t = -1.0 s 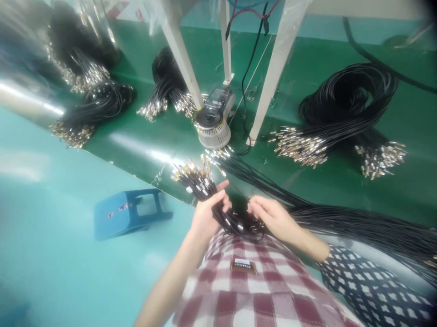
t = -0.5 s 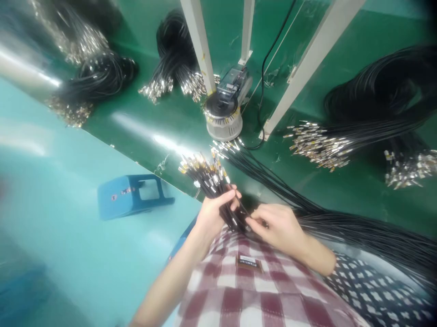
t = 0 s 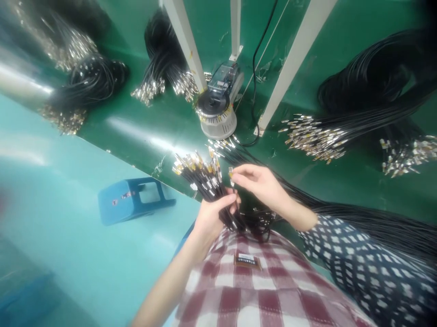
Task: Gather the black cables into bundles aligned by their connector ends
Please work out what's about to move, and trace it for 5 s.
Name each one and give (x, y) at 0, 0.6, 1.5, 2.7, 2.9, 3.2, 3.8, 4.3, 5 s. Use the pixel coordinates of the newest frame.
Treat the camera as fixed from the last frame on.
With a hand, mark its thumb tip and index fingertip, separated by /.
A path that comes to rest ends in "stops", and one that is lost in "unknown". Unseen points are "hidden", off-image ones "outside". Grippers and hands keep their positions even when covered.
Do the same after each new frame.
bundle of black cables with metal connectors: (231, 218) (225, 215) (237, 224) (228, 217) (226, 215) (231, 216) (234, 221) stops
single black cable: hidden hidden hidden hidden hidden hidden hidden (253, 182) (263, 209)
left hand: (236, 196)/(232, 195) (220, 192)/(221, 198) (232, 195)/(231, 191) (225, 193)/(226, 194) (220, 190)/(222, 194) (224, 188)/(220, 195) (226, 193)/(222, 199) (227, 194)/(225, 191) (229, 194)/(230, 192)
right hand: (232, 178)/(235, 183) (234, 168)/(235, 167) (278, 234)/(280, 235) (239, 176)/(242, 179) (239, 171)/(241, 171) (247, 168)/(247, 168) (246, 172)/(247, 173) (263, 196)/(261, 194) (291, 222)/(293, 227)

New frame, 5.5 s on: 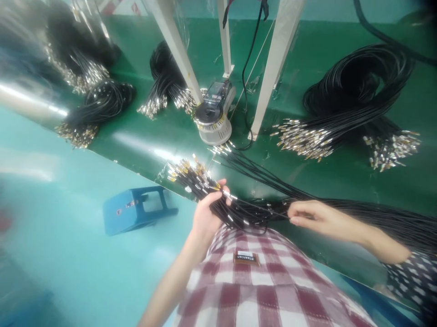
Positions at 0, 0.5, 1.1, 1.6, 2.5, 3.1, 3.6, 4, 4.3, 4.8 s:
single black cable: (258, 207) (254, 209) (239, 200) (237, 199) hidden hidden hidden hidden hidden hidden
single black cable: hidden hidden hidden hidden hidden hidden hidden (235, 173) (250, 196) (248, 200)
left hand: (222, 194)/(223, 183) (226, 189)/(226, 190) (227, 185)/(223, 187) (226, 183)/(222, 188) (227, 185)/(230, 187) (218, 182)/(217, 192) (220, 181)/(217, 194) (221, 188)/(218, 198) (226, 189)/(225, 188) (228, 192)/(225, 191)
right hand: (289, 220)/(295, 227) (274, 218)/(276, 220) (235, 204)/(240, 207) (236, 201)/(240, 205) (225, 183)/(231, 197) (236, 172)/(237, 171) (232, 171)/(232, 170) (235, 176)/(235, 177) (256, 199)/(254, 199) (251, 204)/(252, 204)

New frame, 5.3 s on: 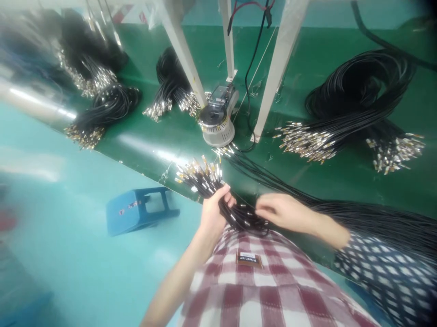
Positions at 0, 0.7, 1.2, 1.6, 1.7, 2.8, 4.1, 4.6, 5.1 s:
bundle of black cables with metal connectors: (234, 215) (230, 211) (229, 210) (232, 212) (233, 212) (236, 212) (233, 211) (228, 208) (229, 206)
single black cable: hidden hidden (245, 181) (259, 199) (260, 200) hidden hidden hidden hidden
left hand: (229, 186)/(223, 194) (225, 183)/(227, 189) (224, 183)/(220, 190) (226, 183)/(227, 179) (227, 183)/(228, 181) (230, 187)/(229, 187) (228, 183)/(231, 178) (220, 184)/(219, 191) (224, 181)/(221, 188)
right hand: (256, 211)/(260, 216) (230, 184)/(234, 193) (248, 186)/(246, 186) (278, 212)/(276, 218) (281, 218)/(277, 223) (263, 223)/(271, 225) (245, 198)/(250, 211) (256, 187)/(259, 190) (254, 170)/(251, 171)

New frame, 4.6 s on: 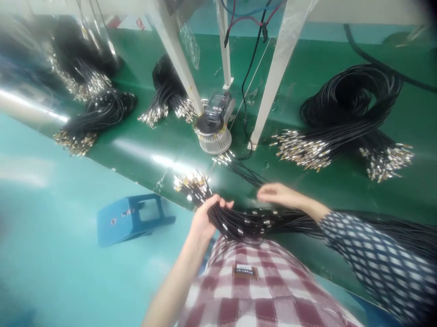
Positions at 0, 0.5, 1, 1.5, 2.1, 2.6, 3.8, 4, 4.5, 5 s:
single black cable: hidden (244, 177) (248, 212) (260, 214) (252, 207) hidden hidden hidden hidden hidden
single black cable: hidden hidden hidden hidden hidden hidden (258, 196) (263, 190) (253, 200) (248, 215)
left hand: (219, 197)/(217, 204) (222, 194)/(219, 201) (229, 197)/(228, 198) (226, 197)/(222, 201) (225, 196)/(227, 197) (220, 192)/(220, 199) (225, 199)/(225, 194) (225, 200)/(225, 194) (227, 199)/(226, 197) (228, 198)/(230, 200)
right hand: (255, 198)/(257, 200) (252, 181)/(249, 182) (248, 216)/(248, 217) (279, 226)/(280, 232) (263, 212)/(264, 215) (240, 176)/(241, 175) (264, 214)/(261, 215) (265, 211)/(261, 214) (263, 207)/(269, 223) (254, 220)/(265, 235)

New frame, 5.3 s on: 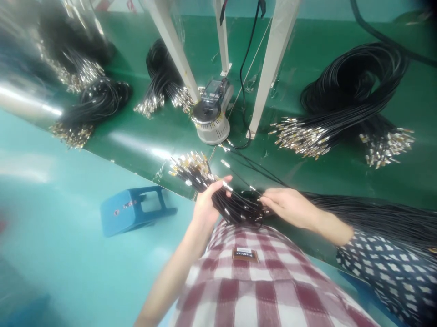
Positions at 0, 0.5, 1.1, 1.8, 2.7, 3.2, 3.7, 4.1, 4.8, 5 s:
bundle of black cables with metal connectors: (229, 208) (229, 207) (229, 207) (230, 207) (228, 204) (225, 205) (224, 199) (226, 199) (232, 216) (231, 216)
single black cable: hidden hidden hidden hidden hidden hidden (238, 157) (250, 186) (253, 200) (250, 198)
left hand: (223, 183)/(226, 181) (224, 183)/(230, 180) (225, 182)/(229, 179) (224, 183)/(228, 183) (223, 180)/(227, 179) (223, 182)/(225, 180) (218, 175)/(216, 180) (222, 175)/(223, 170) (226, 189)/(223, 194) (227, 191)/(224, 194)
right hand: (260, 199)/(268, 213) (244, 200)/(250, 200) (231, 192)/(232, 193) (257, 210)/(258, 210) (249, 205)/(250, 207) (221, 182)/(227, 196) (237, 165)/(238, 166) (262, 192)/(264, 196) (263, 206)/(264, 209) (263, 206)/(262, 209)

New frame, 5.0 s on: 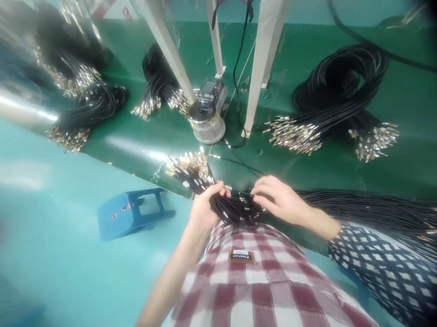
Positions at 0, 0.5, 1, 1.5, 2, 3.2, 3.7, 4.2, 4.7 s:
bundle of black cables with metal connectors: (227, 209) (226, 205) (223, 197) (228, 196) (229, 204) (222, 193) (222, 193) (226, 200) (226, 205)
single black cable: (240, 163) (240, 163) (231, 159) (244, 179) (242, 190) hidden hidden hidden hidden
single black cable: (244, 163) (244, 163) (244, 163) (244, 163) (244, 163) (244, 163) (237, 171) (235, 187) hidden
left hand: (223, 185)/(220, 188) (223, 183)/(223, 183) (217, 176)/(216, 179) (224, 173)/(224, 169) (224, 180)/(222, 187) (218, 174)/(220, 173) (217, 172)/(216, 171) (223, 178)/(220, 180) (221, 181)/(218, 184)
right hand: (258, 199)/(258, 202) (237, 191)/(243, 199) (230, 162)/(232, 161) (249, 186)/(253, 188) (241, 194)/(248, 195) (226, 176)/(230, 188) (238, 173)/(241, 176) (233, 187)/(239, 188) (265, 199)/(267, 200)

